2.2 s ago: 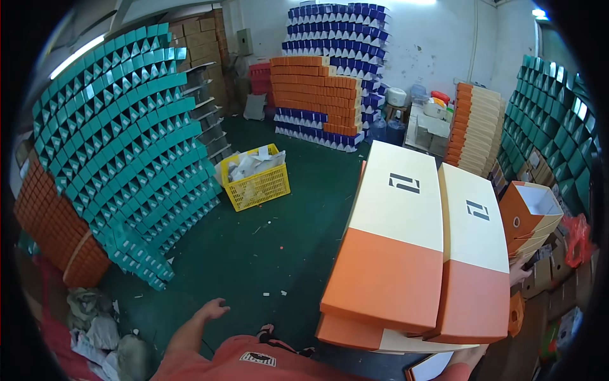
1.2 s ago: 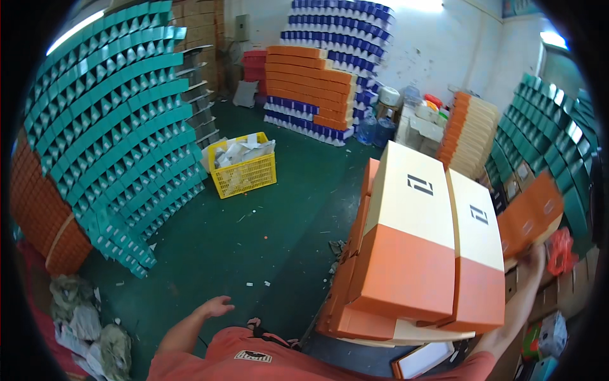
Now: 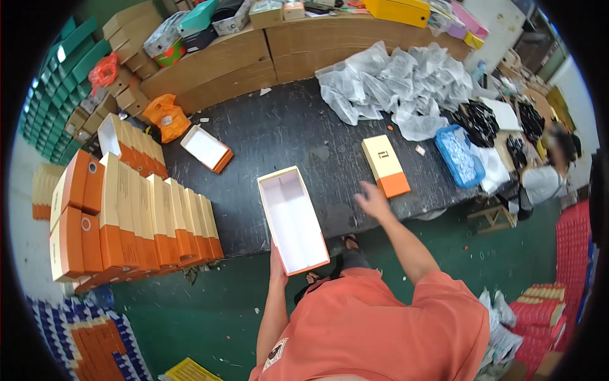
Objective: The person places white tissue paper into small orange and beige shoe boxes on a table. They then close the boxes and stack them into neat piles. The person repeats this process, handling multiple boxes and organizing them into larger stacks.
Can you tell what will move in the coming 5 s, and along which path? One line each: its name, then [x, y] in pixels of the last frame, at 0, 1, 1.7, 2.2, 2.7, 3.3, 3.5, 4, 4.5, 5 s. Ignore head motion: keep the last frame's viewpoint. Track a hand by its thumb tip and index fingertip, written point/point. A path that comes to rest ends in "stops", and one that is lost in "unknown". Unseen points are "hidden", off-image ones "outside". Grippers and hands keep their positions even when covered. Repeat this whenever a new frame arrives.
orange and beige shoe box: hidden hidden hidden hidden hidden [310, 179] [356, 174] stops
orange and beige shoe box: hidden hidden [327, 179] [317, 190] [344, 171] [394, 161] [408, 175] [415, 165] stops
orange and beige shoe box: [293, 220] [331, 200] [415, 174] [430, 172] stops
left hand: [274, 239]/[282, 232] [322, 210]/[305, 206] [315, 210]/[305, 194] [295, 188]/[298, 188] [313, 187]/[295, 187] [319, 192]/[290, 185] [303, 199]/[291, 187] [338, 187]/[321, 175] [411, 164]/[400, 150] [403, 150]/[404, 150]
right hand: [356, 198]/[363, 180] [355, 194]/[344, 175] [423, 176]/[429, 163] [345, 196]/[337, 183] [365, 188]/[357, 180] [406, 177]/[412, 171] [419, 189]/[424, 168] [454, 187]/[458, 174] [466, 177]/[467, 173] [427, 147]/[422, 141]

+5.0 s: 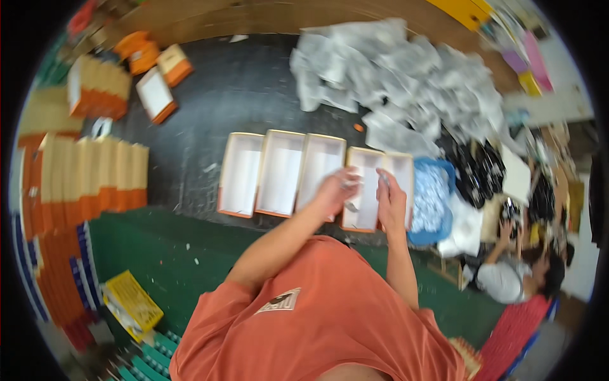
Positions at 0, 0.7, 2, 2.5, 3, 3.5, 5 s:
small desiccant packet: [351, 206] [350, 188] stops
small desiccant packet: [383, 177] [387, 191] stops
left hand: [349, 172]/[354, 169] [250, 161]/[255, 159] [307, 181]/[314, 182] [256, 169]/[259, 169] [237, 170]/[234, 163] [323, 102]/[319, 101] [348, 121]/[352, 105]
right hand: [380, 184]/[381, 172] [418, 210]/[425, 202] [314, 192]/[315, 178] [331, 200]/[338, 184] [373, 248]/[375, 243] [441, 122]/[439, 121] [449, 95]/[453, 104]

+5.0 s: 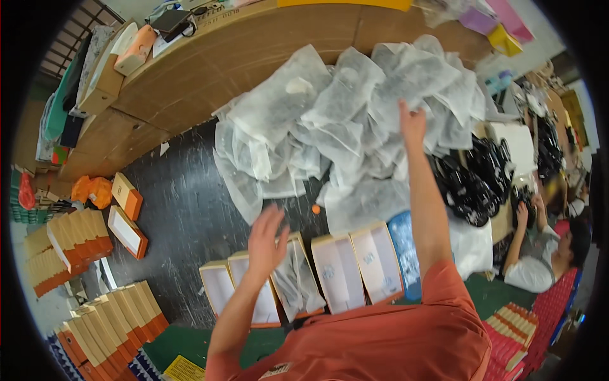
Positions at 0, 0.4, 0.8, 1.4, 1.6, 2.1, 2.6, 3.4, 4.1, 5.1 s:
shoe wrapped in white tissue: [278, 97] [297, 97] [283, 240] [340, 271] stops
shoe wrapped in white tissue: [409, 88] [411, 127] [389, 244] hidden hidden hidden hidden hidden hidden hidden
shoe wrapped in white tissue: hidden hidden hidden hidden [333, 158] [320, 243] [378, 261] stops
shoe wrapped in white tissue: hidden hidden hidden [452, 133] [439, 123] [431, 208] hidden hidden hidden hidden
shoe wrapped in white tissue: hidden hidden hidden hidden hidden hidden hidden [313, 193] [252, 282] [253, 289]
left hand: [288, 229]/[283, 211] [290, 131]/[278, 107] [278, 250]/[290, 242] [324, 177]/[317, 174] [317, 138]/[319, 141] [303, 243]/[324, 238] [374, 268]/[374, 244] [297, 206]/[295, 192] [268, 296]/[251, 284] [291, 223]/[286, 208]
right hand: [403, 106]/[412, 111] [403, 156]/[404, 150] [394, 244]/[391, 228] [436, 134]/[437, 137] [423, 118]/[427, 121] [430, 227]/[421, 213] [413, 222]/[410, 218] [410, 206]/[406, 194] [270, 312]/[265, 291] [416, 141]/[424, 139]

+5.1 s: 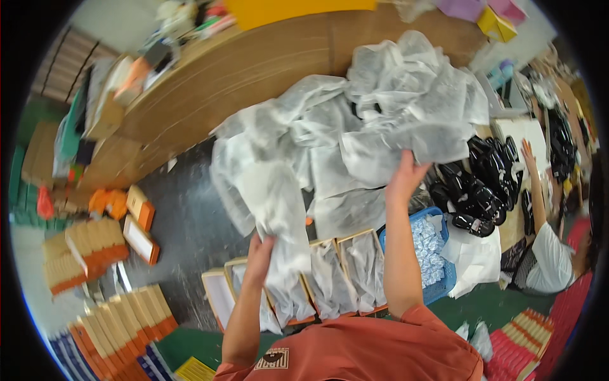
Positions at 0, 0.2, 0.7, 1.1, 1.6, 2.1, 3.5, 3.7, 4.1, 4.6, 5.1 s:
orange and beige shoe box: [218, 297] [218, 297] [218, 297] [218, 297] [218, 297] [230, 293] [207, 313] stops
orange and beige shoe box: [244, 291] [244, 291] [244, 291] [244, 291] [244, 291] [244, 291] [252, 299] [248, 312] [239, 315] [226, 306] [226, 306]
orange and beige box lid: [140, 207] [140, 207] [140, 207] [140, 207] [140, 207] [140, 207] [140, 207] [140, 207] [140, 207] [140, 208] [258, 310]
orange and beige box lid: [140, 239] [140, 239] [140, 239] [140, 239] [148, 261] [257, 325] [202, 311] stops
orange and beige box lid: hidden hidden hidden [137, 256] [143, 262] [259, 337] [252, 318] [252, 325] [236, 315] [219, 308] [219, 308]
shoe wrapped in white tissue: [276, 214] [272, 295] [225, 318] [228, 292] [224, 301] [224, 301] hidden hidden hidden hidden hidden
shoe wrapped in white tissue: [404, 150] [337, 237] [249, 296] hidden hidden hidden hidden hidden hidden hidden hidden
left hand: [276, 236]/[275, 221] [252, 300]/[264, 285] [217, 316]/[217, 304] [232, 318]/[231, 306] [163, 275]/[163, 270] [236, 308]/[223, 293] [258, 266]/[253, 249] [245, 287]/[244, 282] [231, 267]/[229, 258] [154, 209]/[141, 216] [237, 325]/[231, 291]
right hand: [403, 149]/[415, 146] [353, 222]/[354, 212] [255, 306]/[258, 288] [274, 306]/[278, 293] [254, 319]/[260, 310] [256, 342]/[282, 325] [261, 337]/[277, 331] [251, 342]/[263, 331] [244, 326]/[256, 308] [231, 329]/[245, 311] [263, 332]/[287, 324]

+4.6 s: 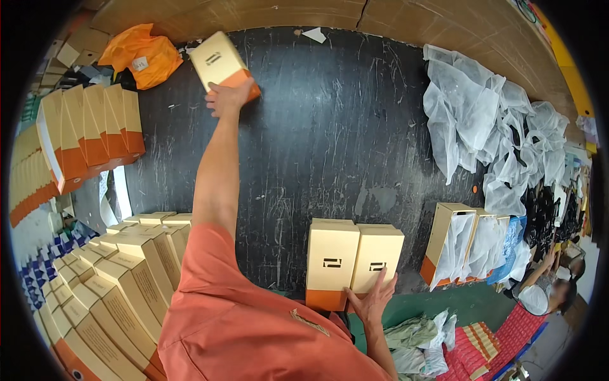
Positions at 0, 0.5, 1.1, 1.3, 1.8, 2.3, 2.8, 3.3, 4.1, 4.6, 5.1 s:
orange and beige shoe box: [447, 245] [447, 245] [412, 263] [413, 267] [420, 267] [403, 241] [416, 221] hidden hidden hidden hidden
orange and beige box lid: [224, 69] [478, 277] [425, 282] [424, 283] [432, 279] [408, 261] [417, 246] hidden hidden hidden hidden
left hand: [255, 79]/[210, 85] [426, 291]/[425, 247] [414, 256]/[412, 239] [438, 237]/[427, 227] [432, 238]/[433, 223] [369, 273]/[351, 257] [379, 271]/[354, 245] unknown
right hand: [346, 291]/[385, 268] [454, 295]/[478, 284] [398, 303]/[429, 287] [395, 304]/[427, 289] [401, 287]/[432, 265] [401, 266]/[426, 246] [420, 247]/[419, 231] unknown

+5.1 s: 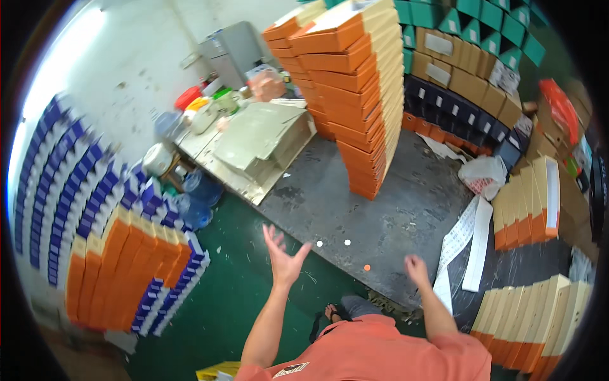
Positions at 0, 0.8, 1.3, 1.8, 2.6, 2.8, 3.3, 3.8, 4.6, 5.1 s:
tall stack of orange and beige lids: [362, 100] [326, 119] [300, 158] [403, 302] hidden hidden hidden hidden hidden hidden
left hand: [311, 246]/[266, 227] [342, 162]/[317, 148] [339, 205]/[327, 181] [352, 349]/[375, 333] unknown
right hand: [408, 258]/[408, 262] [401, 158]/[396, 161] [397, 209]/[381, 203] [404, 375]/[407, 358] outside outside unknown

